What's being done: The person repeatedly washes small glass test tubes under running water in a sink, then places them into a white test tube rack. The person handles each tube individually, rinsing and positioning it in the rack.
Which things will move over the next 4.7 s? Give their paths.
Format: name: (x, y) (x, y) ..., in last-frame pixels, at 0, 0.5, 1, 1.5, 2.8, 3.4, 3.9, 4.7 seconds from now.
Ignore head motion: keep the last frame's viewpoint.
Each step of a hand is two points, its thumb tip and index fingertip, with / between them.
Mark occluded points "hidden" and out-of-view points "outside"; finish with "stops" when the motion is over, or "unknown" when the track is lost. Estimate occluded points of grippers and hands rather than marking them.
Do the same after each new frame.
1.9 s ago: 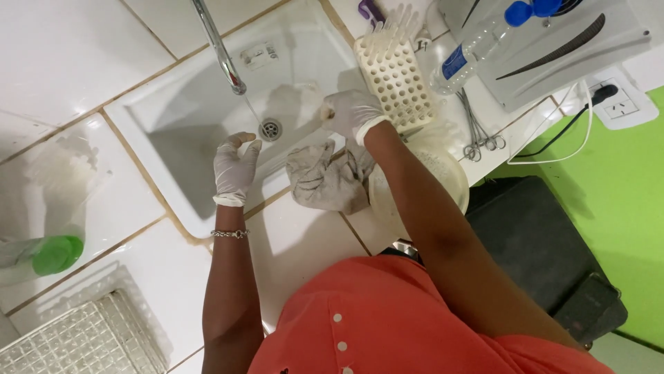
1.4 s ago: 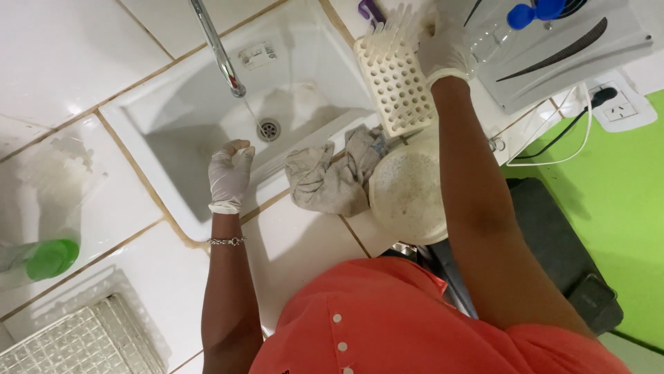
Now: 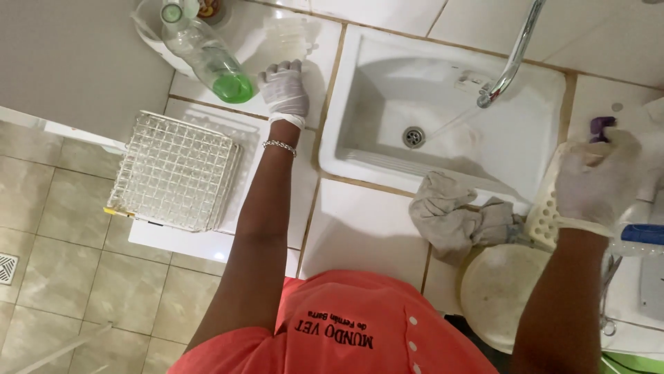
small clear test tube: hidden (384, 97) (455, 119) (461, 113) (458, 123) (489, 134) (456, 131) (455, 116)
left hand: (293, 88)/(298, 70) (381, 100)/(387, 94) (449, 124)/(458, 121) (444, 112)/(451, 111) (439, 126)/(439, 118) (388, 140)/(389, 141) (391, 140)/(389, 138) (388, 136)/(386, 133)
right hand: (605, 137)/(615, 160) (464, 131)/(466, 120) (463, 119)/(466, 113) (475, 118)/(479, 109) (478, 123)/(484, 116) (506, 139)/(502, 120) (471, 134)/(469, 129) (463, 124)/(457, 119)

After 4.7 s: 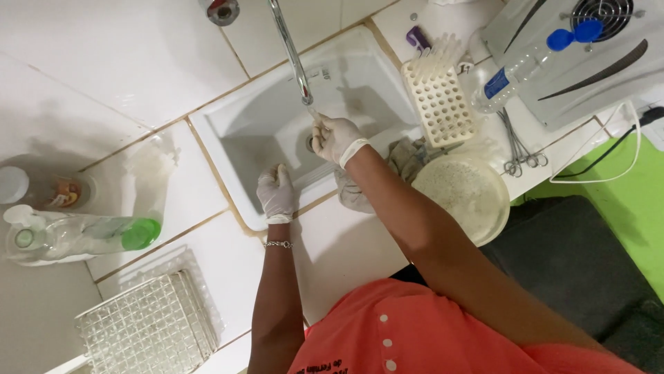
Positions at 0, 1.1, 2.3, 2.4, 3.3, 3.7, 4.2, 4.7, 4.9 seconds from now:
small clear test tube: (313, 115) (356, 135) (455, 120) (460, 120) hidden hidden hidden hidden hidden
small clear test tube: hidden hidden hidden hidden (154, 178) (223, 140) (323, 117) stops
left hand: (283, 167)/(282, 166) (314, 160)/(317, 155) (308, 160)/(311, 156) (309, 161)/(311, 157) (179, 179)/(176, 172) (225, 143)/(223, 138) (322, 120)/(325, 116) (314, 125)/(315, 120) (312, 120)/(313, 114)
right hand: (323, 116)/(317, 116) (355, 142)/(362, 138) (462, 113)/(464, 114) (459, 110)/(467, 107) (320, 139)/(318, 137) (318, 136)/(313, 131) (326, 117)/(322, 108) (319, 114)/(317, 105) (331, 118)/(326, 110)

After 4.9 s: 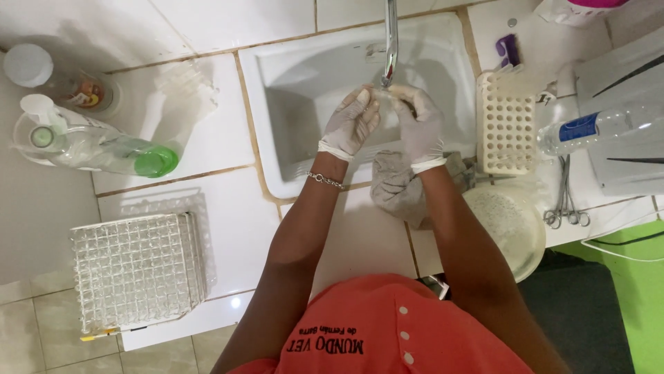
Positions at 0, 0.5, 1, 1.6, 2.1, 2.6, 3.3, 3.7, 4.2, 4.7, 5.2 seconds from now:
small clear test tube: (382, 92) (370, 92) (373, 93) (372, 95) (374, 96) (377, 92) (381, 101) (377, 108) (428, 94) (440, 125) (561, 81)
left hand: (368, 94)/(372, 88) (379, 96)/(378, 85) (378, 91)/(376, 83) (359, 94)/(366, 99) (360, 97)/(368, 103) (386, 94)/(387, 86) (365, 96)/(367, 91) (365, 103)/(370, 117) (344, 102)/(343, 100) (341, 110)/(344, 109) (322, 111)/(323, 109)
right hand: (394, 100)/(392, 89) (377, 142)/(375, 135) (377, 145)/(373, 140) (379, 147)/(375, 143) (380, 151)/(375, 149) (382, 146)/(375, 143) (389, 123)/(393, 108) (387, 111)/(390, 101) (455, 88)/(449, 82) (463, 134)/(451, 133) (565, 99)/(565, 93)

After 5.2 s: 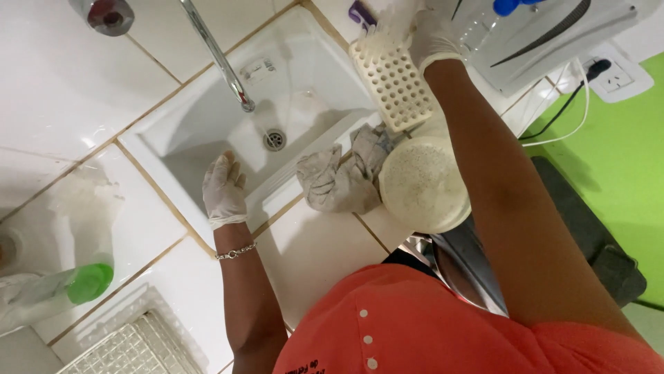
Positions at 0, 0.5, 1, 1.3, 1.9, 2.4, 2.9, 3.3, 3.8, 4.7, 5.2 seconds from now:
small clear test tube: hidden hidden hidden hidden (106, 222) (246, 133) (259, 123) (266, 123) (262, 124) stops
left hand: (220, 159)/(223, 154) (206, 162)/(208, 157) (200, 167)/(203, 161) (168, 195)/(154, 186) (125, 219)/(126, 212) (248, 145)/(247, 135) (261, 131)/(266, 124) (253, 123)/(251, 117) (258, 122)/(258, 110) (256, 118)/(253, 106) (264, 141)/(258, 122)
right hand: (425, 39)/(422, 34) (437, 36)/(427, 27) (422, 32)/(417, 42) (419, 29)/(434, 6) (288, 137)/(290, 127) (265, 132)/(258, 124) (259, 120)/(257, 118) (278, 127)/(276, 121) (275, 146)/(277, 133) (278, 136)/(274, 130) (269, 112)/(260, 107)

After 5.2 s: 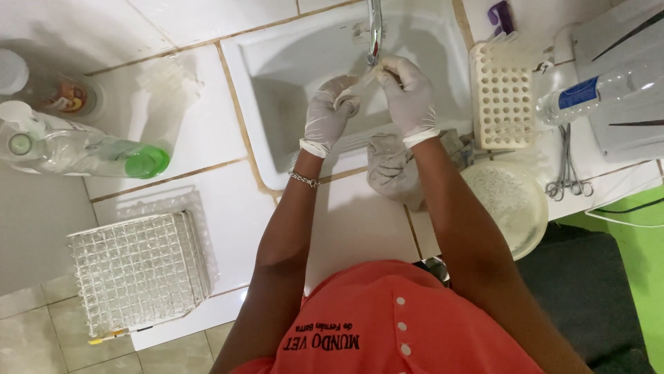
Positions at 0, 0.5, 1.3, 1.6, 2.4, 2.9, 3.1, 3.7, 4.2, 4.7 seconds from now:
small clear test tube: (364, 80) (361, 81) (371, 81) (371, 71) (416, 108) (518, 59) (517, 59) hidden hidden hidden
small clear test tube: hidden hidden hidden hidden hidden hidden hidden hidden (182, 98) (357, 89)
left hand: (354, 101)/(357, 80) (355, 96)/(354, 82) (368, 76)/(368, 70) (363, 70)/(362, 63) (253, 126)/(243, 118) (210, 143)/(191, 120) (211, 147)/(193, 126) (198, 130)/(192, 114) (201, 121)/(199, 100) (358, 93)/(363, 81)
right hand: (382, 74)/(376, 66) (373, 73)/(365, 58) (380, 92)/(378, 84) (387, 72)/(381, 73) (421, 104)/(419, 103) (528, 67)/(513, 66) (521, 67)/(513, 67) (495, 65)/(511, 47) (405, 77)/(419, 64) (358, 84)/(355, 71)

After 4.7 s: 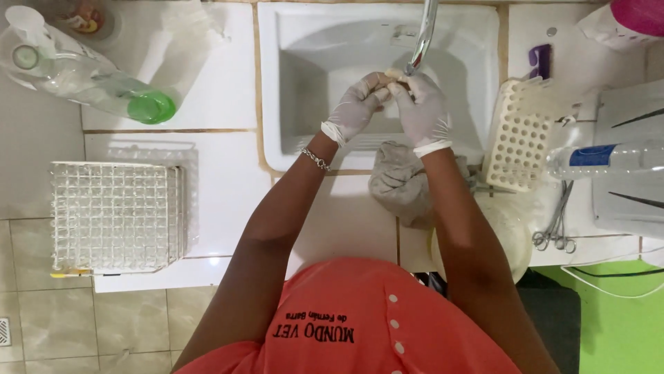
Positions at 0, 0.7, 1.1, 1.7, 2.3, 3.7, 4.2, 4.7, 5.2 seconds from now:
small clear test tube: (388, 87) (394, 79) (393, 87) (391, 83) (418, 86) (395, 86) (392, 91) (412, 128) (538, 119)
small clear test tube: hidden hidden hidden hidden hidden (194, 35) (190, 41) (327, 72) (375, 103)
left hand: (387, 91)/(395, 81) (382, 86)/(386, 82) (388, 81)/(395, 73) (382, 85)/(395, 73) (358, 109)/(360, 104) (215, 61)/(211, 46) (204, 59)/(193, 53) (321, 79)/(330, 73) (374, 111)/(378, 108)
right hand: (392, 83)/(392, 69) (422, 77)/(417, 64) (400, 105)/(401, 91) (400, 93)/(404, 90) (433, 88)/(443, 59) (390, 89)/(385, 92) (396, 92)/(395, 85) (415, 130)/(420, 122) (537, 122)/(535, 113)

